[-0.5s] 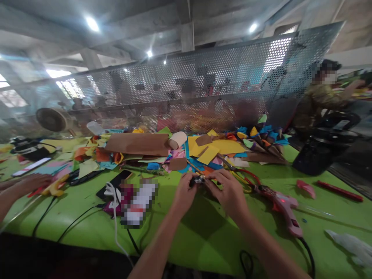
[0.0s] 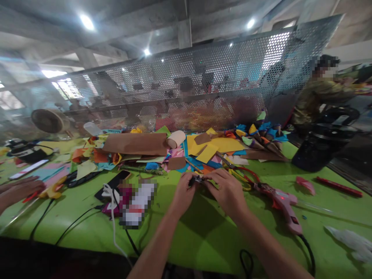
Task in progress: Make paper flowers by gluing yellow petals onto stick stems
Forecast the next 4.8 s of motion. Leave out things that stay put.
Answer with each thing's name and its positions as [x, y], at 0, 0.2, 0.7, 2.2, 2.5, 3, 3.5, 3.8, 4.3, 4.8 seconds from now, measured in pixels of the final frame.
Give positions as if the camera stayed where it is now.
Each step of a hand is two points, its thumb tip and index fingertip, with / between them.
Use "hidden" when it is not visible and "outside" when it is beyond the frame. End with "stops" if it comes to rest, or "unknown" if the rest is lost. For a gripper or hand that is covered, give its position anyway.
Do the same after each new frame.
small shiny packet of dark craft pieces: [196, 179] [196, 179] [196, 179] [195, 180] [196, 180] [184, 174] stops
left hand: [196, 181]/[200, 180] [198, 181]/[201, 180] [199, 180]/[200, 177] [198, 180]/[200, 182] [199, 180]/[199, 184] [182, 177]/[179, 169] [206, 177]/[209, 177] [208, 175]/[207, 177] [204, 164]/[205, 166] [188, 157]/[189, 163]
right hand: [206, 180]/[203, 179] [207, 179]/[204, 179] [208, 177]/[207, 178] [204, 180]/[204, 180] [205, 178]/[206, 179] [208, 176]/[208, 177] [208, 176]/[211, 177] [209, 176]/[210, 176] [212, 173]/[209, 165] [216, 169]/[215, 165]

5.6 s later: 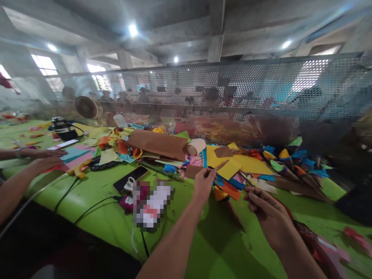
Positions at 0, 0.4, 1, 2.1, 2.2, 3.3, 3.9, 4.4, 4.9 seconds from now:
brown paper cone with yellow petals: [227, 204] [227, 204] [227, 204] [227, 204] [227, 204] [227, 204] [227, 204] [225, 197] [229, 186]
left hand: [215, 169]/[216, 176] [218, 169]/[217, 174] [222, 173]/[220, 178] [239, 186]/[230, 199] [239, 187]/[230, 200] [238, 189]/[237, 194] [219, 183]/[213, 198] [226, 204]/[219, 204] [236, 197]/[226, 187]
right hand: [250, 195]/[246, 190] [250, 196]/[247, 190] [245, 197]/[245, 192] [237, 196]/[237, 194] [237, 196]/[237, 195] [244, 194]/[241, 197] [241, 199]/[240, 204] [233, 204]/[232, 210] [240, 201]/[237, 206]

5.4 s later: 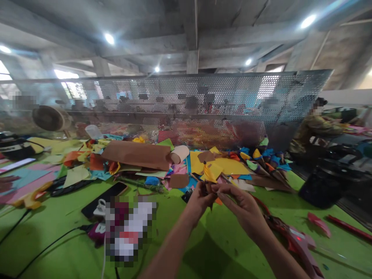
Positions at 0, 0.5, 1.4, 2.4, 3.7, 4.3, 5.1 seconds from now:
left hand: [219, 191]/[210, 188] [208, 194]/[201, 188] unknown
right hand: [219, 193]/[217, 195] [218, 198]/[218, 200] [218, 193]/[218, 197] [221, 190]/[219, 197] [221, 192]/[224, 198] [219, 192]/[226, 199] [226, 192]/[227, 197]

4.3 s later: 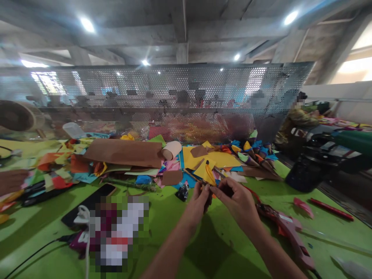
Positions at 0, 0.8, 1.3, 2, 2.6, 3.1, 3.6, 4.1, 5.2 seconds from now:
brown paper cone with yellow petals: [208, 183] [204, 182] [200, 182] [198, 183] [200, 182] [201, 180] [200, 181] stops
left hand: [209, 184]/[209, 189] [201, 180]/[207, 191] [197, 177]/[209, 187] [196, 178]/[206, 185] [205, 187]/[205, 186] [206, 188]/[205, 186] [202, 183]/[203, 186] [201, 183]/[203, 186] [199, 181]/[202, 185]
right hand: [213, 187]/[220, 192] [220, 186]/[221, 191] [211, 202]/[208, 200] [207, 203]/[204, 200] [208, 202]/[204, 195] [208, 201]/[205, 196] [208, 203]/[205, 198] stops

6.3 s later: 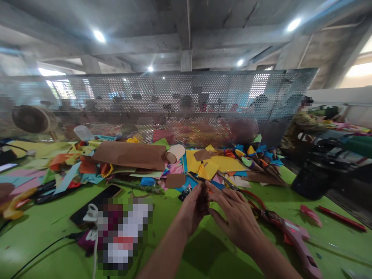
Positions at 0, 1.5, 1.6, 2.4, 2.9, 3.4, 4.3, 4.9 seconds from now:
left hand: [203, 185]/[208, 189] [202, 183]/[207, 191] [201, 183]/[207, 192] [199, 181]/[210, 188] [199, 181]/[208, 190] [198, 179]/[207, 192] [196, 179]/[205, 195] [195, 181]/[203, 196]

